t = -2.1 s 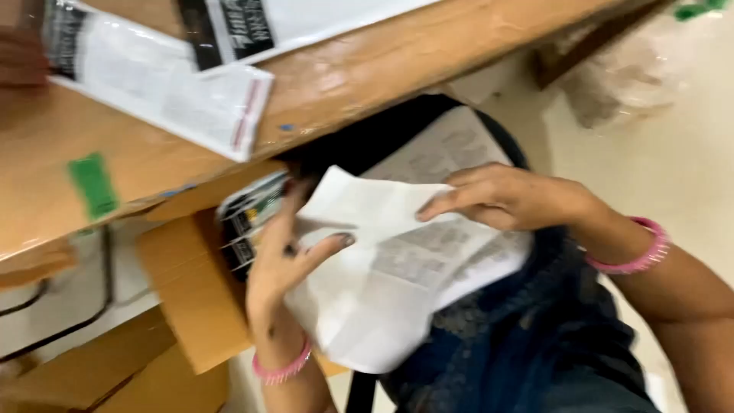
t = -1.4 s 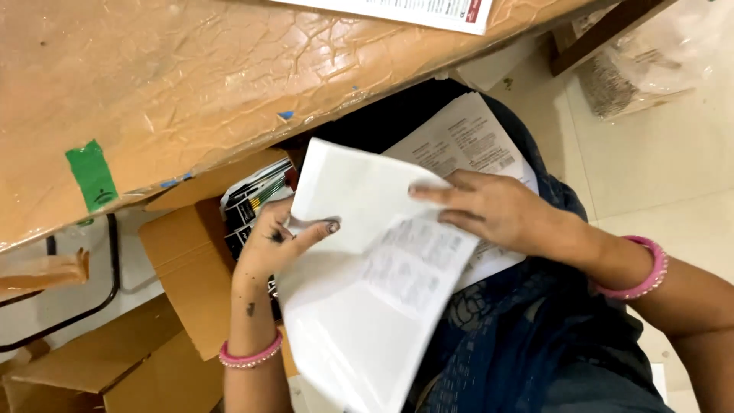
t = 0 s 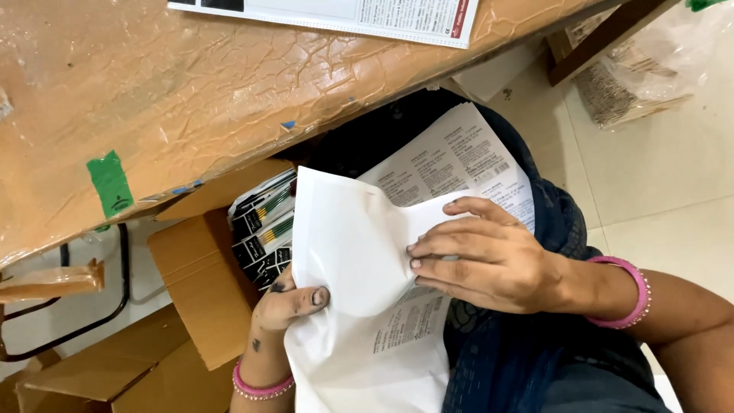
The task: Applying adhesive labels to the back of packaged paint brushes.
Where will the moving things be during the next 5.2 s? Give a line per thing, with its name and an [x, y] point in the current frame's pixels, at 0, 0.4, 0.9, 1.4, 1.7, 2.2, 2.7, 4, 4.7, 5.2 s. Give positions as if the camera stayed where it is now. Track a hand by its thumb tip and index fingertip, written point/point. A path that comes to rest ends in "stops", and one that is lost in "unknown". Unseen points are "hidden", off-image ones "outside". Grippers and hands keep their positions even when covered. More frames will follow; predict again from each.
glossy white backing sheet: [367, 301] [346, 275] [435, 238] [429, 236] [418, 248] stops
printed adhesive label: [429, 281] [419, 284] [571, 320] [480, 231] [430, 243] [401, 254] [395, 253] [332, 57] [348, 66] [343, 67]
printed adhesive label: [408, 326] [423, 293] [438, 261] [444, 264] [441, 266] [436, 270] [430, 274] stops
black and white brush pouch: [327, 14] [327, 14] [327, 14] [327, 14] [327, 14] [320, 30] [348, 91] [367, 71] stops
left hand: [321, 295]/[344, 251] [301, 236]/[309, 223] [401, 180]/[401, 157] [410, 171]/[391, 142] [433, 271]/[415, 233] [371, 262]/[363, 256] [360, 268]/[350, 259] [281, 90]/[272, 82] [301, 103]/[229, 49] [305, 103]/[253, 84]
right hand: [426, 284]/[420, 270] [457, 313]/[455, 305] [644, 320]/[644, 305] [521, 260]/[523, 245] [462, 251]/[455, 243] [406, 54]/outside [439, 82]/[418, 42] [388, 33]/[385, 20] [401, 37]/[401, 21] [405, 56]/outside

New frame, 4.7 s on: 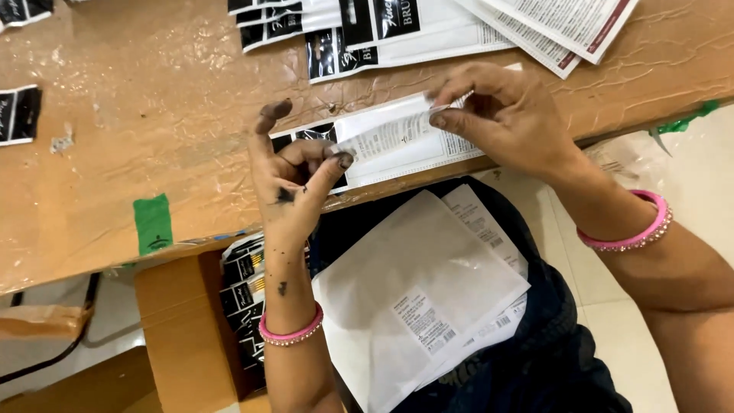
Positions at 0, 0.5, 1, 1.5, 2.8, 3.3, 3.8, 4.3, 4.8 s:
printed adhesive label: [388, 135] [384, 137] [385, 143] [387, 147] [387, 145] [387, 147] [387, 150] [384, 153] [374, 168]
left hand: [339, 159]/[282, 107] [343, 160]/[300, 139] [344, 166]/[309, 143] [346, 168]/[313, 148] [346, 169]/[318, 154] [345, 171]/[318, 154] [351, 167]/[326, 156] [335, 163]/[310, 146] [345, 231]/[315, 203]
right hand: [437, 121]/[439, 109] [438, 135]/[457, 66] [444, 139]/[465, 84] [440, 137]/[463, 85] [439, 138]/[466, 100] [440, 139]/[469, 105] [432, 155]/[451, 104] [428, 134]/[437, 107] [415, 215]/[414, 144]

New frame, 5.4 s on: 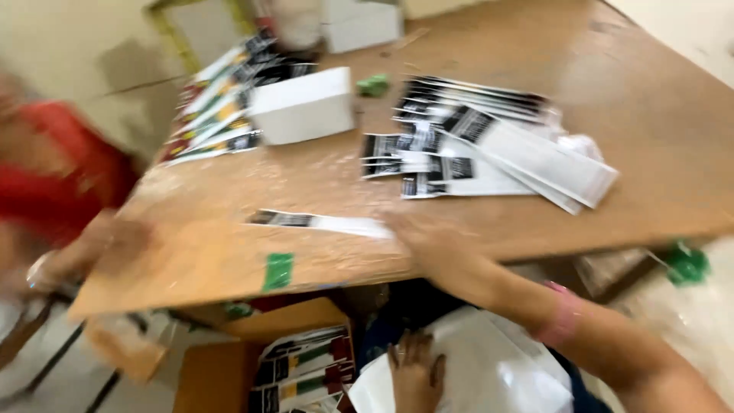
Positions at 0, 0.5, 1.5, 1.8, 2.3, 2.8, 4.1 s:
printed adhesive label: [338, 225] [321, 220] hidden hidden hidden hidden hidden
printed adhesive label: hidden hidden outside [467, 385] [480, 369] [476, 365] [462, 351]
black and white brush pouch: [342, 226] [321, 220] hidden hidden hidden hidden hidden
black and white brush pouch: [530, 153] [522, 132] hidden hidden hidden hidden [439, 216]
left hand: [442, 360]/[430, 338] [442, 337]/[425, 308] [431, 337]/[423, 317] [428, 346]/[425, 333] [415, 358]/[422, 324] [413, 351]/[418, 322] unknown
right hand: [414, 245]/[382, 213] [541, 177]/[554, 140] [502, 349]/[488, 316] [506, 321]/[491, 316] [469, 351]/[460, 332] [474, 350]/[463, 339] [490, 372]/[482, 358]

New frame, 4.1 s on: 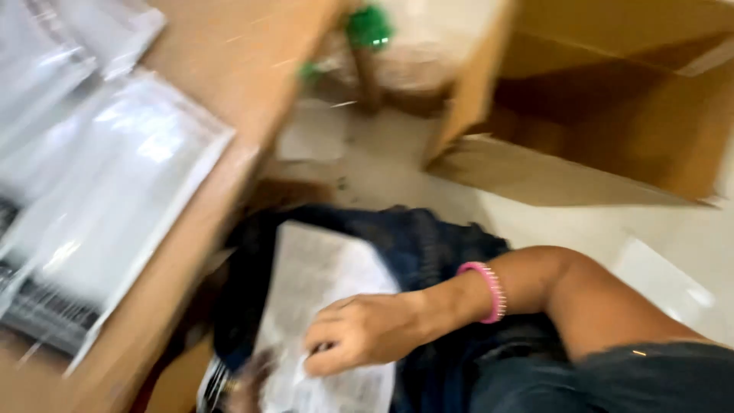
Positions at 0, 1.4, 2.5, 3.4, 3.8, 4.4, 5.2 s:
printed adhesive label: [305, 365] [91, 343] [98, 331] [104, 329] [100, 330] [106, 330] [110, 326]
right hand: [334, 379]/[316, 381] [123, 316]/[96, 275] [132, 284]/[83, 241] [144, 276]/[110, 240] [147, 275]/[111, 243] [147, 281]/[108, 253] [154, 274]/[120, 248]

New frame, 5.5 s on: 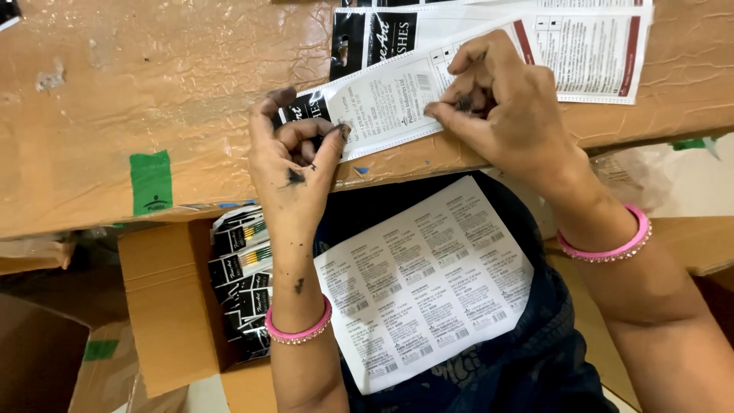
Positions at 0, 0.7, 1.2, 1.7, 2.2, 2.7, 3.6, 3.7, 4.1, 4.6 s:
printed adhesive label: [382, 107] [379, 100] [391, 97] [391, 97] [359, 127] [161, 40] hidden hidden hidden hidden
printed adhesive label: hidden hidden hidden hidden hidden hidden [473, 194] [466, 202] [457, 224] [439, 256]
black and white brush pouch: [401, 98] [401, 98] [401, 98] [401, 98] [375, 128] [183, 40] hidden hidden hidden hidden
full sheet of printed labels: [421, 283] [421, 283] [421, 283] [421, 283] [421, 283] [421, 283] [426, 266] [424, 270] [422, 279] [428, 282]
left hand: [339, 131]/[292, 93] [343, 123]/[292, 88] [329, 121]/[310, 104] [332, 143]/[298, 99] [386, 256]/[362, 231] [398, 251]/[372, 225] [344, 267]/[313, 250] [342, 266]/[311, 248] [342, 271]/[310, 250] [409, 264]/[402, 244]
right hand: [431, 106]/[462, 65] [418, 97]/[437, 55] [450, 74]/[462, 51] [433, 130]/[443, 44] [483, 163]/[459, 139] [337, 161]/[310, 62] [494, 233]/[501, 205] [498, 231]/[503, 212] [512, 234]/[510, 226] [481, 267]/[487, 257]

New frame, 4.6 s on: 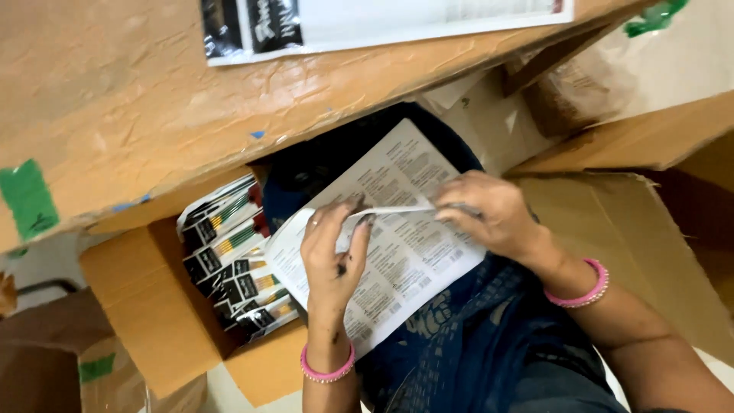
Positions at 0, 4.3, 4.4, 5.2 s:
printed adhesive label: [392, 211] hidden [352, 210] [369, 139]
black and white brush pouch: [388, 21] [390, 27] [381, 36] [371, 47]
right hand: [437, 215]/[440, 203] [412, 69]/[404, 6] [409, 76]/[395, 17] [448, 159]/[423, 125]

